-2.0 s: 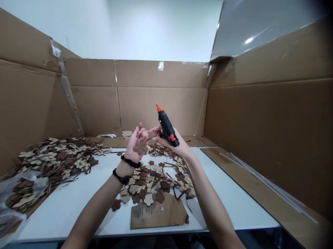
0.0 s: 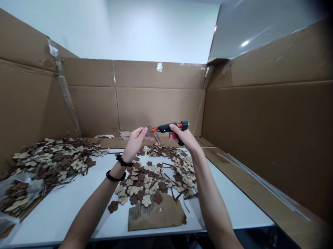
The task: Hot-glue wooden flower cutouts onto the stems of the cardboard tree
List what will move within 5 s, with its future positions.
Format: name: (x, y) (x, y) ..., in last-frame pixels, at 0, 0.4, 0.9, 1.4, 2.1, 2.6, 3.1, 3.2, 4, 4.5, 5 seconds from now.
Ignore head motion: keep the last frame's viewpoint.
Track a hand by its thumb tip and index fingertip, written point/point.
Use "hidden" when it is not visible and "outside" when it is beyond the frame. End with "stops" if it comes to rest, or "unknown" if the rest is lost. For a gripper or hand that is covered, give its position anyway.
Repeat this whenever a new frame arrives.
black and orange glue gun: (171, 128) (171, 127) (170, 128) (172, 123) (172, 123) (178, 120) (170, 124) (169, 124) (168, 124) (165, 126) (198, 117)
brown flower cutout with tassels: (150, 131) (150, 131) (149, 130) (155, 137) (157, 136) (161, 130) (155, 135) (155, 136) (155, 137) (152, 136) (121, 123)
left hand: (150, 126)/(153, 131) (149, 126)/(153, 130) (148, 126)/(152, 130) (153, 134)/(153, 141) (151, 164)/(146, 164) (152, 144)/(150, 145) (155, 136)/(152, 138) (155, 136)/(152, 139) (153, 133)/(152, 136) (152, 136)/(150, 139) (120, 125)/(127, 129)
right hand: (170, 124)/(171, 137) (169, 123)/(171, 135) (167, 123)/(172, 135) (159, 132)/(162, 129) (161, 132)/(166, 128) (166, 127)/(170, 126) (160, 132)/(164, 129) (159, 133)/(163, 130) (156, 133)/(162, 129) (154, 134)/(160, 130) (184, 120)/(190, 121)

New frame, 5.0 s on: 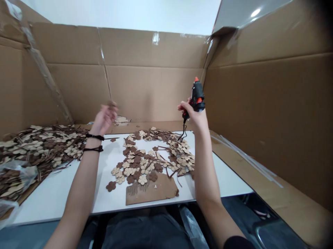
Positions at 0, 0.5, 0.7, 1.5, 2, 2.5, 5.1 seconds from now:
black and orange glue gun: (197, 97) (201, 94) (201, 94) (179, 106) (171, 110) (170, 109) (169, 105)
brown flower cutout with tassels: hidden hidden hidden (144, 113) (145, 113) (145, 113) (160, 118)
left hand: (111, 109)/(120, 113) (165, 164)/(165, 161) (162, 160)/(160, 163) (144, 113)/(148, 115) (145, 113)/(149, 115) (145, 112)/(148, 116) (152, 125)/(148, 126)
right hand: (182, 102)/(188, 102) (185, 101)/(190, 101) (185, 98)/(191, 98) (182, 99)/(174, 119) (171, 104)/(167, 122) (170, 103)/(169, 119) (162, 114)/(166, 110)

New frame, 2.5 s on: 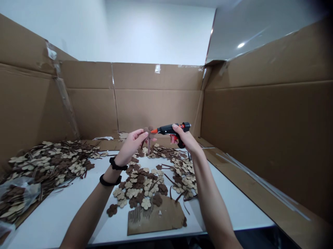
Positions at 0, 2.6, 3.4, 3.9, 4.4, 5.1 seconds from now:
black and orange glue gun: (172, 129) (171, 125) (168, 125) (166, 126) (166, 127) (186, 120)
brown flower cutout with tassels: (149, 133) (163, 137) (156, 138) (155, 139) (154, 139) hidden
left hand: (150, 132)/(152, 135) (156, 143)/(152, 144) (157, 140)/(152, 142) (157, 140)/(155, 144) (154, 144)/(151, 145) (143, 155)/(143, 154)
right hand: (172, 124)/(171, 138) (165, 132)/(169, 129) (158, 135)/(163, 133) (156, 137)/(160, 133) (158, 135)/(161, 131) (173, 126)/(178, 124)

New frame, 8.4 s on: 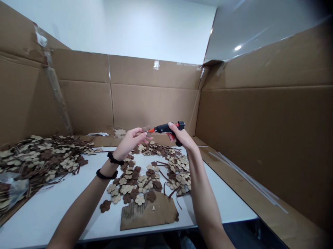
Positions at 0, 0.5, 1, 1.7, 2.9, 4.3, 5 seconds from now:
black and orange glue gun: (168, 129) (171, 123) (170, 122) (180, 118) (165, 123) (163, 122) (171, 121)
brown flower cutout: (146, 131) (153, 136) (155, 137) (161, 128) (150, 133) (147, 131) (133, 141)
left hand: (148, 133)/(149, 135) (153, 139)/(153, 142) (152, 142)/(158, 146) (148, 138)/(147, 139) (149, 132)/(144, 135) (151, 135)/(148, 130) (130, 144)/(130, 142)
right hand: (169, 122)/(171, 138) (160, 132)/(164, 130) (160, 133)/(165, 129) (167, 126)/(172, 123) (153, 131)/(158, 131) (151, 130)/(156, 126) (155, 128)/(159, 125)

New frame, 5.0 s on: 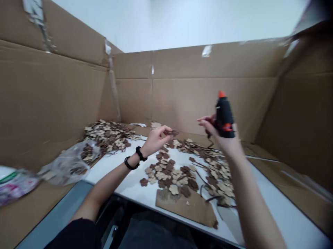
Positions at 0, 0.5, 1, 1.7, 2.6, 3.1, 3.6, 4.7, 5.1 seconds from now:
black and orange glue gun: (224, 116) (251, 113) (319, 120) outside hidden outside outside (256, 119) (219, 122)
brown flower cutout: hidden hidden hidden hidden hidden hidden hidden (195, 121) (186, 117)
heap of brown and cream flower cutouts: (190, 170) (190, 170) (190, 170) (190, 171) (195, 170) (193, 169) (190, 168) (179, 166) (179, 166)
left hand: (170, 135)/(170, 134) (83, 150)/(85, 151) (99, 143)/(107, 133) (187, 140)/(187, 137) (210, 160)/(206, 158) unknown
right hand: (200, 122)/(204, 120) (222, 117)/(236, 116) unknown

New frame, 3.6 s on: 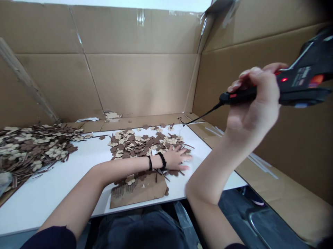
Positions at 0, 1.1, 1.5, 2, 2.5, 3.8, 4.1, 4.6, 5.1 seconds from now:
black and orange glue gun: (303, 76) (174, 89) (150, 99) (153, 99) (151, 99) (153, 91) (158, 86) (159, 87) (155, 90)
brown flower cutout: hidden (130, 104) (116, 100) (117, 98) (118, 98) (134, 108) (136, 104) (136, 102) (132, 107)
heap of brown and cream flower cutouts: (147, 151) (131, 156) stops
left hand: (184, 165)/(185, 158) (128, 101)/(132, 97) (113, 94)/(116, 99) (112, 95)/(122, 96) (114, 96)/(123, 97) (131, 106)/(136, 109) (126, 106)/(138, 108) (136, 133)/(135, 134) (125, 109)/(121, 114)
right hand: (252, 78)/(270, 76) (165, 90)/(161, 99) (147, 98)/(146, 111) (154, 93)/(151, 113) (152, 92)/(154, 115) (139, 105)/(147, 102) (142, 101)/(150, 98) (143, 99)/(150, 96) (139, 103)/(146, 100)

